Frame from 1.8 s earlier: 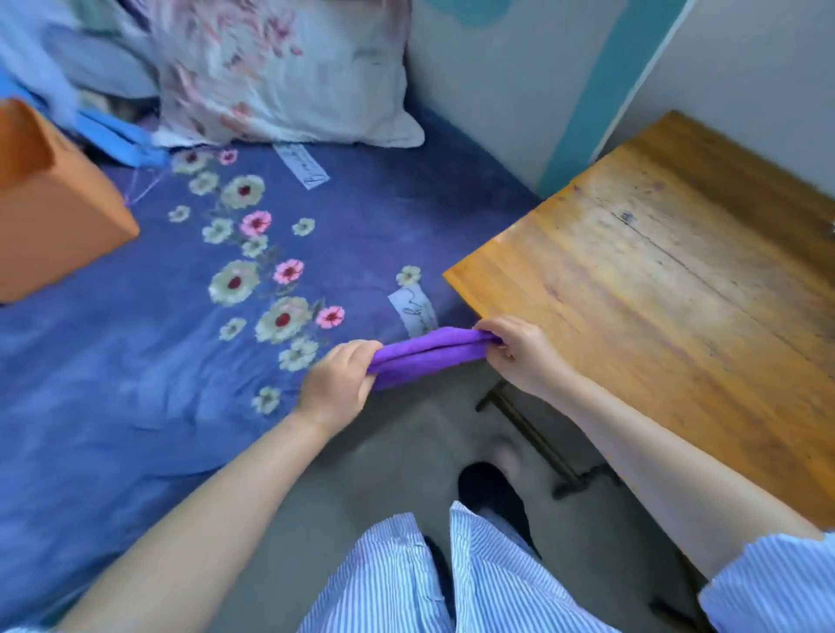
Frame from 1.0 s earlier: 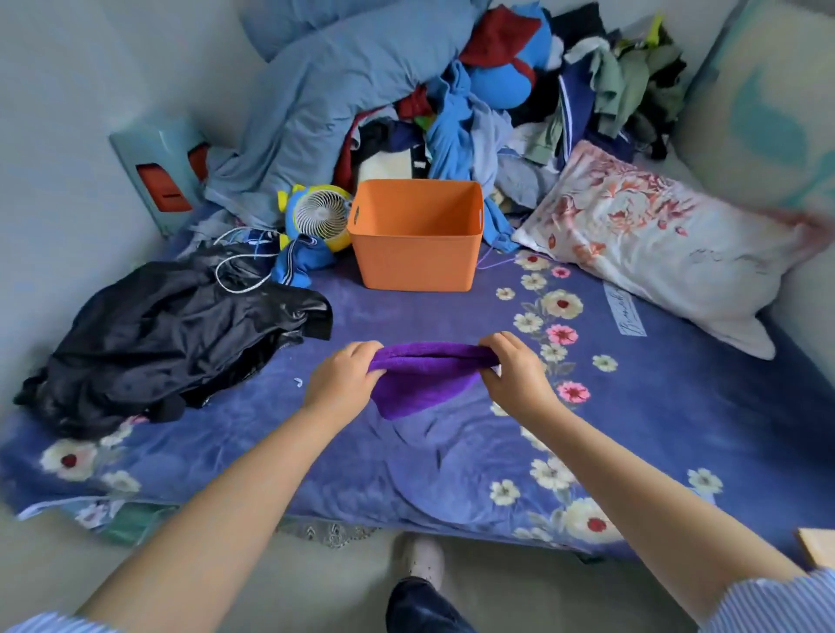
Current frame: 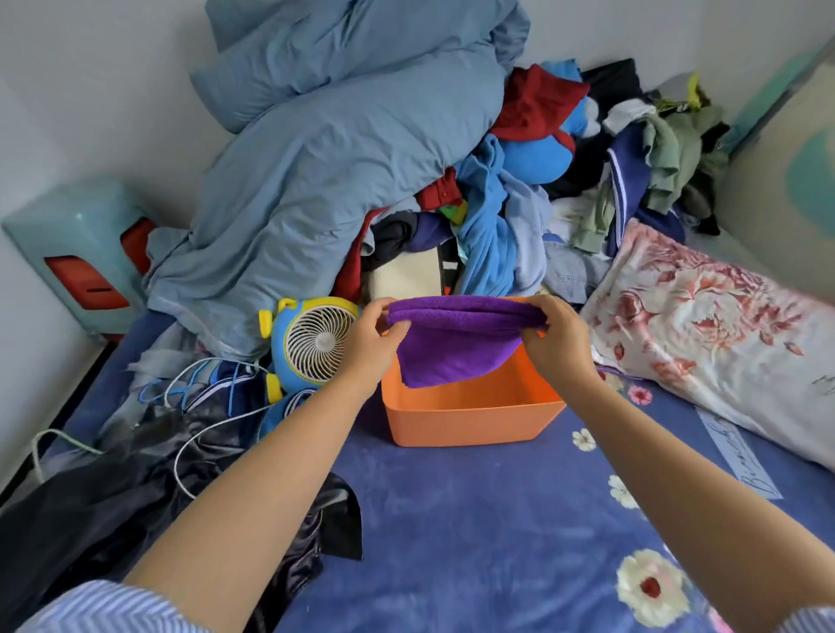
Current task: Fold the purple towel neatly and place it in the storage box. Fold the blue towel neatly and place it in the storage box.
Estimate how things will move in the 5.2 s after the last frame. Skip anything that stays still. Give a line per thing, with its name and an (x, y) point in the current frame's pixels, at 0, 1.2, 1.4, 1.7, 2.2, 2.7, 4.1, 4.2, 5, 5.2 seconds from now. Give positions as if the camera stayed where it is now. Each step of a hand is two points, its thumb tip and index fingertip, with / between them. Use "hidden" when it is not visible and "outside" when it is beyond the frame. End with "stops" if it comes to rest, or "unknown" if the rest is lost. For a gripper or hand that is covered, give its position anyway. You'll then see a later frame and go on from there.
purple towel: (459, 337) (429, 391) (429, 389) (429, 384) (427, 387) (427, 387) hidden hidden hidden hidden
left hand: (404, 321)/(402, 304) (397, 361)/(388, 368) (397, 359)/(387, 364) (420, 378)/(415, 364) (419, 384)/(407, 364) (426, 303)/(423, 298) unknown
right hand: (534, 333)/(520, 308) (447, 362)/(451, 360) (447, 360)/(454, 357) (444, 380)/(446, 368) (441, 392)/(438, 372) (477, 310)/(465, 303) unknown

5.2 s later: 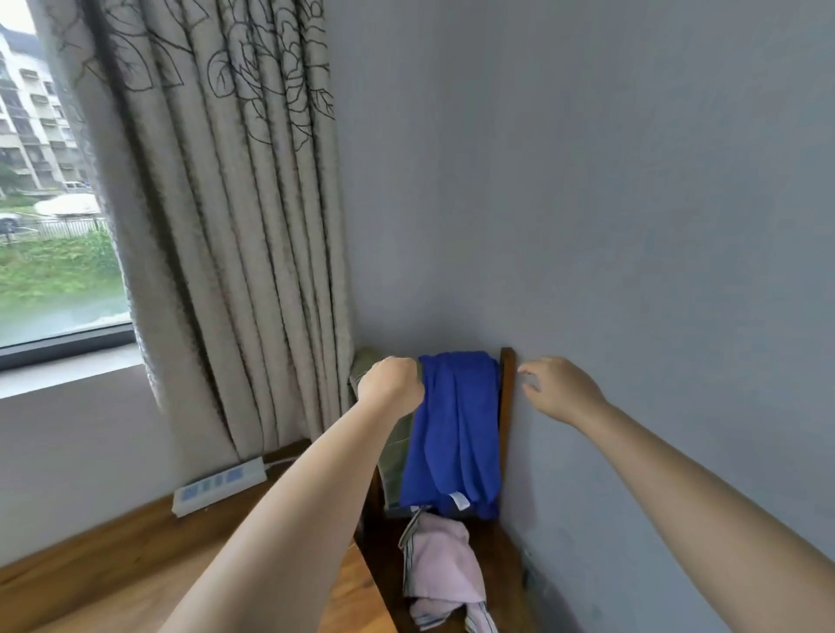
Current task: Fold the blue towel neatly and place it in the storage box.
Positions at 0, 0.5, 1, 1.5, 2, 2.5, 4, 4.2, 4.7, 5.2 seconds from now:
blue towel with white tag: (458, 431) (458, 431) (464, 406) (467, 400) (483, 408) (464, 402) outside outside outside (21, 534)
left hand: (402, 379)/(407, 387) (444, 366)/(448, 374) (450, 361)/(448, 361) (442, 363)/(445, 365) (447, 363)/(431, 359) (441, 362)/(444, 364) outside outside outside outside
right hand: (527, 378)/(516, 367) (490, 352)/(491, 355) (482, 359)/(483, 362) (498, 357)/(497, 359) (527, 373)/(517, 364) (480, 393)/(483, 377) (351, 437)/(350, 456) (289, 509)/(285, 533) (235, 467)/(214, 474) (147, 419)/(147, 429)

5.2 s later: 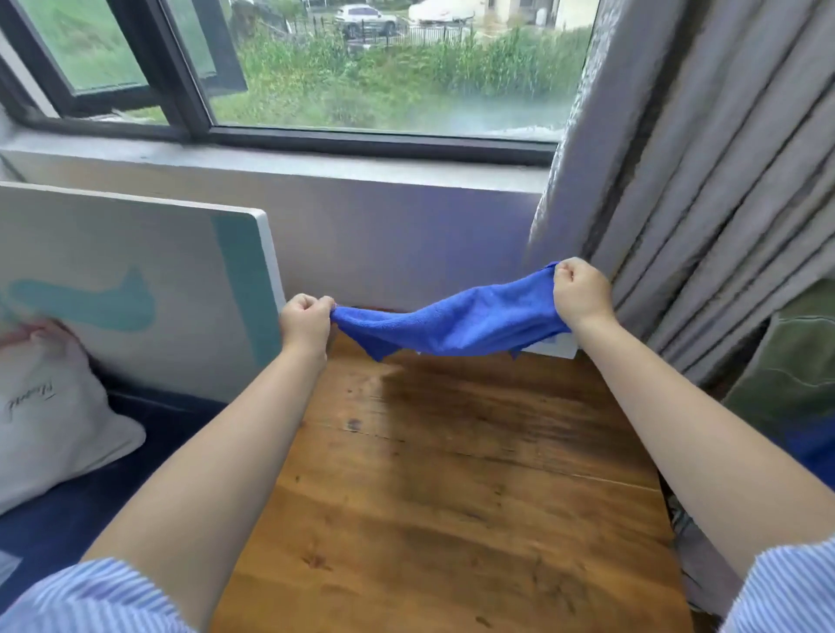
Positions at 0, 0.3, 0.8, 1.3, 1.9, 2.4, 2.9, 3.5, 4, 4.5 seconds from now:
blue towel with white tag: (450, 324) (416, 426) (395, 504) (406, 513) (414, 505) (412, 497) (417, 496) (406, 497) (400, 482) (405, 319)
left hand: (326, 307)/(318, 312) (299, 426)/(299, 416) (260, 567)/(258, 572) (329, 475)/(325, 486) (387, 417)/(394, 418) (366, 389)/(366, 396) (376, 398)/(375, 397) (366, 383)/(353, 385) (344, 362)/(343, 357) (286, 268)/(297, 264)
right hand: (567, 268)/(554, 276) (528, 445)/(519, 457) outside (505, 496)/(507, 501) (504, 440)/(499, 439) (515, 424)/(510, 425) (517, 431)/(512, 432) (516, 428)/(518, 420) (529, 406)/(521, 412) (564, 313)/(553, 303)

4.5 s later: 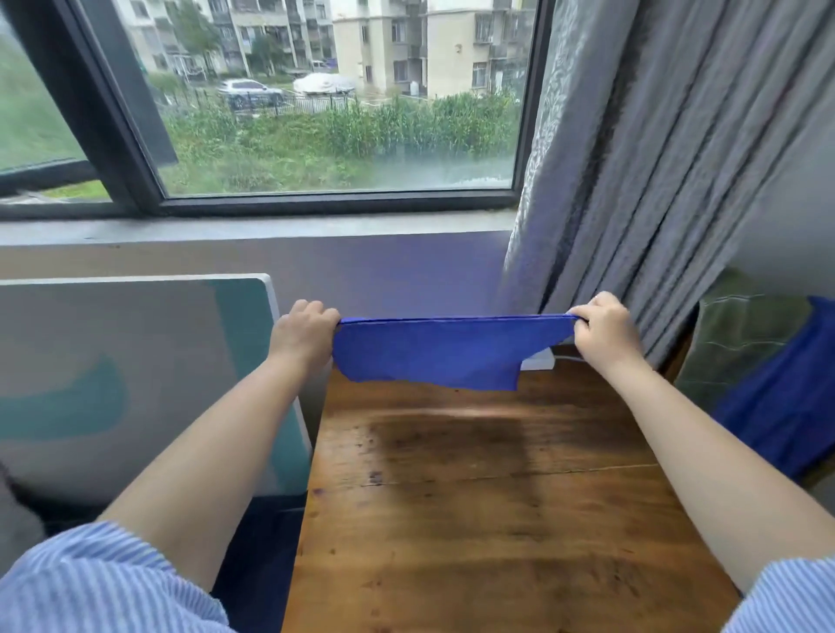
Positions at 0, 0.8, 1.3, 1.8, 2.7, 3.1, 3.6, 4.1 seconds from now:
blue towel with white tag: (441, 352) (444, 359) (463, 440) (465, 534) (464, 559) stops
left hand: (320, 324)/(326, 319) (322, 304)/(333, 305) (355, 473)/(360, 473) outside (392, 518)/(398, 506) (426, 462)/(429, 445) (390, 448)/(389, 432) (379, 450)/(383, 448)
right hand: (584, 320)/(569, 315) (562, 297)/(551, 292) (592, 482)/(585, 477) outside (499, 524)/(491, 505) (452, 467)/(451, 442) (519, 447)/(531, 427) (542, 455)/(537, 451)

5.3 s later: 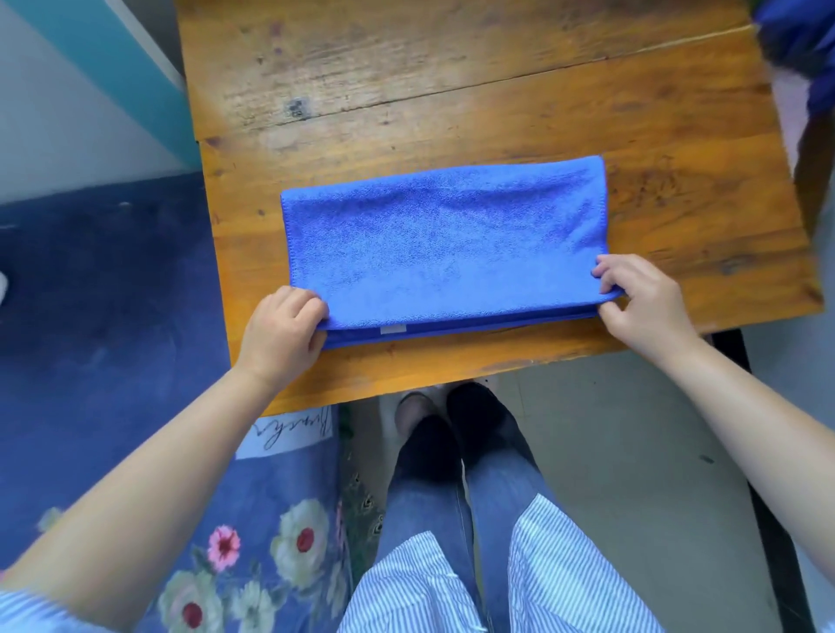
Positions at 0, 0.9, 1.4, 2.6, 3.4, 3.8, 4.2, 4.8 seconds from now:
blue towel with white tag: (446, 251) (449, 255) (449, 259) (469, 267) (584, 223) (563, 243) (535, 253) (534, 257)
left hand: (313, 322)/(312, 326) (340, 336)/(335, 340) (401, 306)/(378, 261) (553, 182)/(564, 149) (551, 94)/(577, 87) (455, 208)/(468, 219) (409, 246)/(425, 244) (499, 330)/(469, 304)
right hand: (613, 303)/(598, 297) (607, 320)/(599, 328) (479, 330)/(483, 289) (571, 300)/(597, 291) (723, 189)/(732, 176) (607, 316)/(604, 316) (543, 370)/(542, 357) (550, 322)/(553, 289)

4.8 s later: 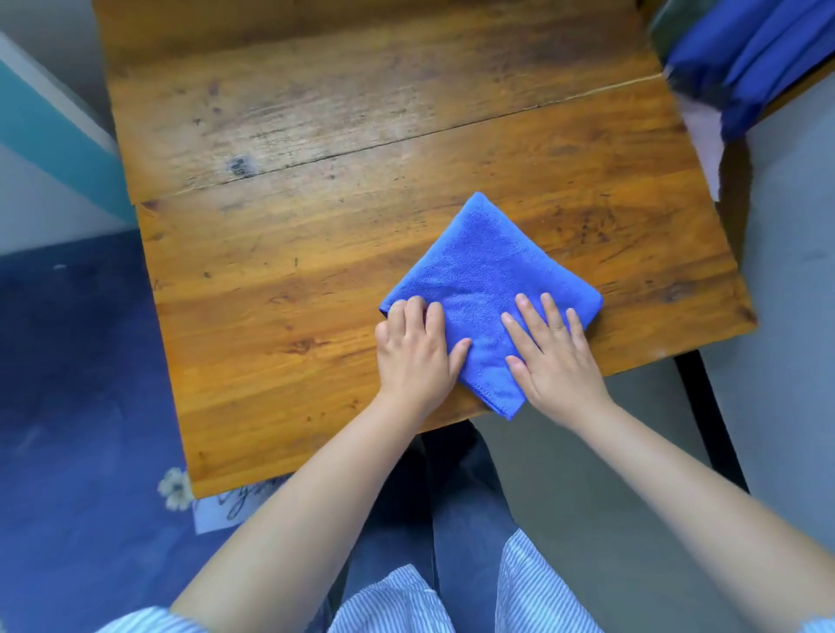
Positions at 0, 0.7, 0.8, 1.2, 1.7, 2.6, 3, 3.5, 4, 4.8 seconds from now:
blue towel with white tag: (489, 298) (501, 312) (503, 312) (458, 290) outside hidden hidden hidden outside outside
left hand: (462, 374)/(429, 350) (408, 304)/(383, 301) (407, 310)/(387, 306) (362, 310)/(352, 306) unknown
right hand: (511, 362)/(511, 328) (465, 244)/(447, 205) (463, 246)/(453, 222) (447, 221)/(462, 182) outside unknown

